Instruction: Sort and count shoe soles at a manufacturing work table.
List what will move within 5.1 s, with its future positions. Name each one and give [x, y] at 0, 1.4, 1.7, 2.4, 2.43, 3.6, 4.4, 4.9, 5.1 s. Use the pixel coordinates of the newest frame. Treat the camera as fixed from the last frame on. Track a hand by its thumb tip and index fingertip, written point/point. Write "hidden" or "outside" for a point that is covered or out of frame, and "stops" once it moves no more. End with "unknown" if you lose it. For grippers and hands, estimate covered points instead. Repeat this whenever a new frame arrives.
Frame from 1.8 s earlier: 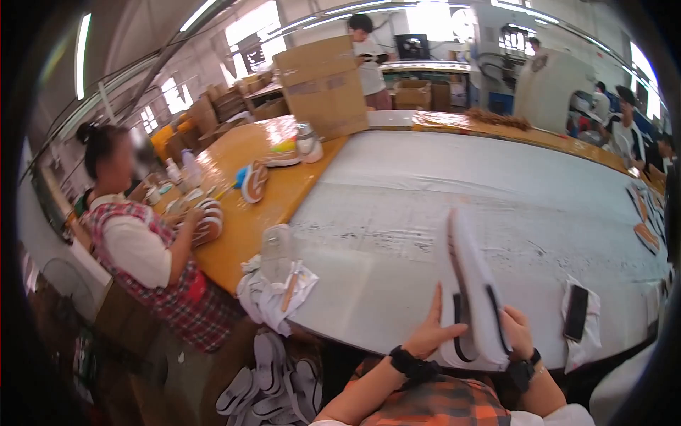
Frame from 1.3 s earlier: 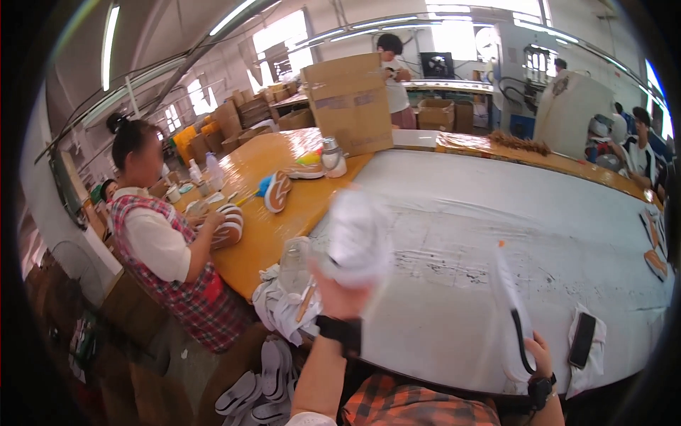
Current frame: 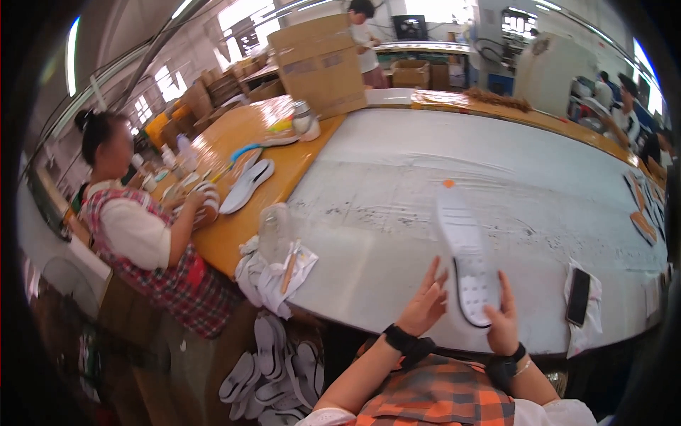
left hand: [438, 284]/[438, 260] [421, 257]/[427, 250] [423, 256]/[427, 251] [424, 256]/[430, 251] [424, 257]/[430, 252] [434, 254]/[438, 249] [424, 255]/[429, 250] stops
right hand: [489, 308]/[501, 272] [460, 260]/[459, 256] [457, 259]/[455, 252] [470, 358]/[423, 360] [470, 360]/[423, 362] outside unknown

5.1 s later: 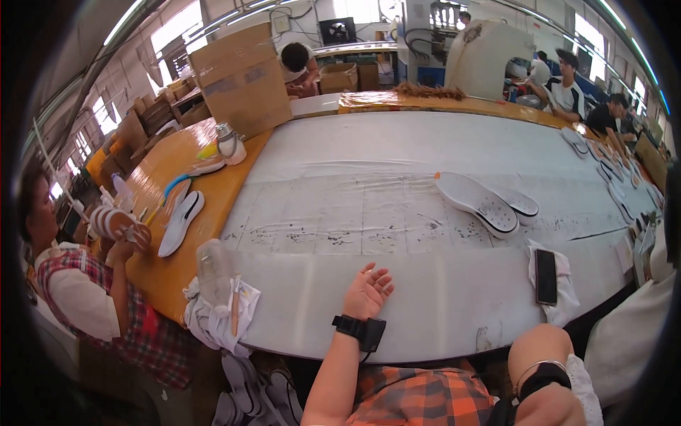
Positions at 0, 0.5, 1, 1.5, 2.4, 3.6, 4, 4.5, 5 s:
white shoe sole with black stripe: [476, 202] [476, 202] [476, 202] [456, 206] [450, 269] [185, 189] stops
white shoe sole with black stripe: [512, 199] [512, 199] [512, 199] [489, 198] [475, 238] [431, 268] [447, 272] [451, 275] [389, 291]
left hand: [368, 272]/[375, 265] [360, 275]/[366, 268] [368, 278]/[375, 270] [378, 272]/[384, 264] [447, 316]/[445, 287] [412, 303]/[394, 268] [430, 312]/[406, 268] [433, 342]/[417, 289] [372, 295]/[398, 281]
right hand: outside outside [527, 205]/[535, 205] [497, 226]/[502, 222] [508, 289]/[496, 278] [461, 303]/[443, 300] [449, 308]/[427, 311] [450, 317]/[441, 298] [440, 353]/[437, 305]

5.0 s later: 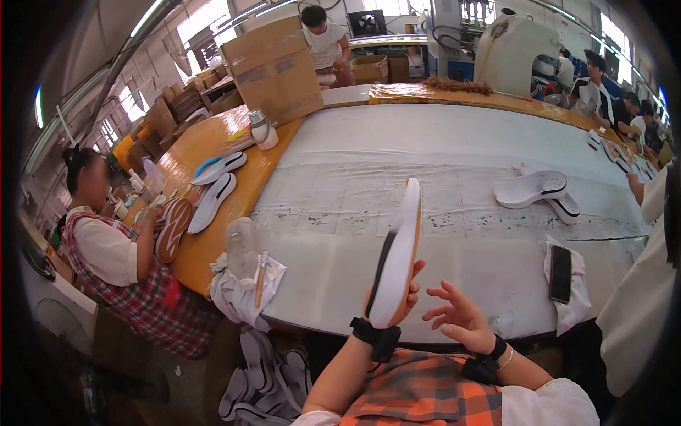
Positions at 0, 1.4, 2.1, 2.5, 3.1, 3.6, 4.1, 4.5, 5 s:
white shoe sole with black stripe: [396, 256] [386, 267] [406, 270] [429, 247] hidden hidden hidden hidden hidden
white shoe sole with black stripe: [530, 189] [530, 189] [530, 189] [530, 189] [530, 189] [530, 189] [505, 173] [518, 168] [446, 231]
white shoe sole with black stripe: [561, 204] [561, 204] [561, 204] [561, 204] [561, 204] [561, 204] [561, 204] [508, 198] [425, 253]
left hand: [387, 270]/[413, 259] [393, 275]/[414, 265] [421, 298]/[435, 299] [424, 269]/[434, 252] [414, 278]/[422, 268] [400, 278]/[413, 271] [404, 279]/[419, 272] [410, 275]/[423, 269] [447, 296]/[415, 254]
right hand: [444, 330]/[445, 281] [408, 300]/[412, 267] [407, 299]/[412, 271] [462, 294]/[468, 257] [414, 288]/[398, 276] [538, 197]/[545, 196] [547, 199]/[555, 193] [537, 212]/[530, 216] [477, 298]/[457, 287]

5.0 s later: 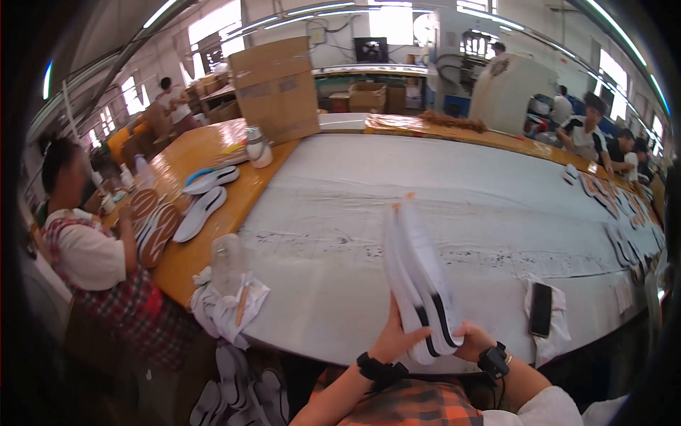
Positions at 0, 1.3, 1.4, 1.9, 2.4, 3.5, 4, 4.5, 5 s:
white shoe sole with black stripe: [431, 272] [352, 286] [343, 286] [342, 299] [207, 2] hidden hidden hidden hidden
white shoe sole with black stripe: [408, 288] [367, 300] [362, 296] [328, 307] [342, 295] [385, 296] [406, 287] [364, 310] [157, 366]
left hand: [427, 330]/[397, 288] [348, 298]/[369, 295] [334, 297]/[355, 293] [356, 311]/[348, 297] [355, 306]/[343, 290] [371, 319]/[386, 313] [397, 326]/[387, 291] [390, 296]/[395, 284] [386, 303]/[389, 287]
right hand: [456, 332]/[436, 321] [416, 346]/[404, 312] [407, 344]/[395, 314] [408, 343]/[402, 330] [299, 240]/[278, 229] [419, 355]/[411, 324] [431, 340]/[420, 318] [454, 327]/[449, 299] [390, 308]/[362, 307]

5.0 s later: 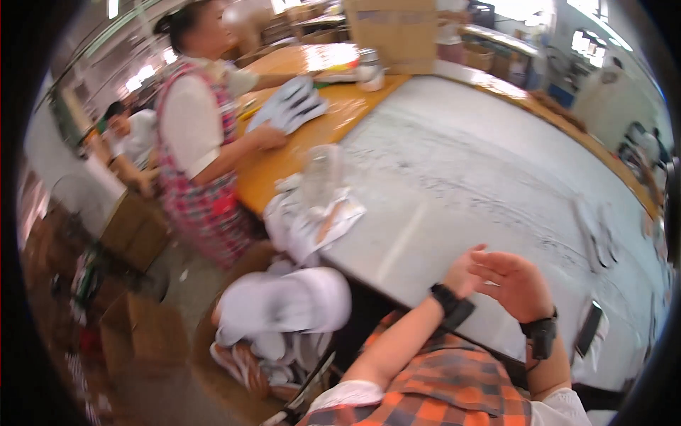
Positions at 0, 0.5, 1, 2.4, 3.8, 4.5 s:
white shoe sole with black stripe: [588, 234] [588, 234] [588, 234] [505, 244] [492, 277] [491, 286]
white shoe sole with black stripe: [606, 236] [606, 236] [600, 227] [540, 237] [526, 277] [519, 287]
left hand: [477, 262]/[483, 247] [457, 253]/[463, 245] [456, 260]/[465, 253] [501, 293]/[485, 249] [475, 277]/[486, 272] [476, 270]/[495, 271]
right hand: [515, 265]/[487, 257] [591, 270]/[592, 266] [601, 259]/[594, 275] [533, 303]/[517, 287] [499, 350]/[517, 292] [485, 352]/[502, 305]

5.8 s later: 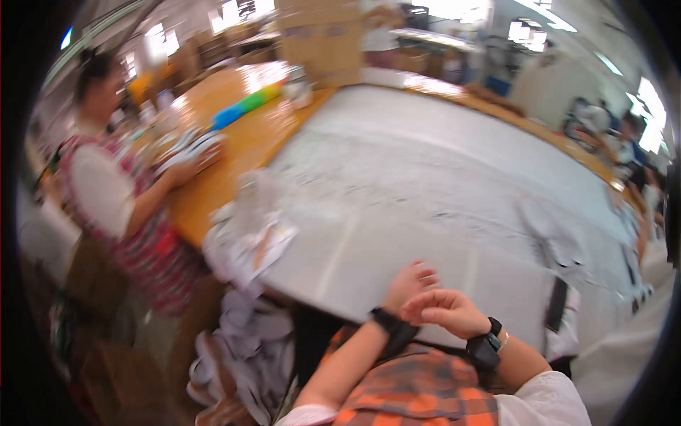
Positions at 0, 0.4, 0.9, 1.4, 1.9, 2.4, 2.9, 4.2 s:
white shoe sole with black stripe: [545, 232] [545, 232] [547, 219] [556, 205] [461, 246] [488, 258] [488, 263] [437, 122]
white shoe sole with black stripe: [566, 240] [566, 240] [566, 240] [544, 221] [445, 260] [467, 260] [469, 269] [406, 248]
left hand: [416, 266]/[420, 262] [418, 260]/[426, 257] [412, 263]/[422, 261] [421, 262]/[431, 259] [450, 278]/[433, 248] [458, 300]/[439, 250] [450, 285]/[438, 250] [396, 253]/[415, 252]
right hand: [428, 315]/[415, 307] [560, 270]/[564, 265] [572, 242]/[573, 247] [562, 250]/[560, 246] [490, 304]/[472, 290] [479, 294]/[462, 288] [491, 296]/[475, 285] [532, 225]/[514, 192]

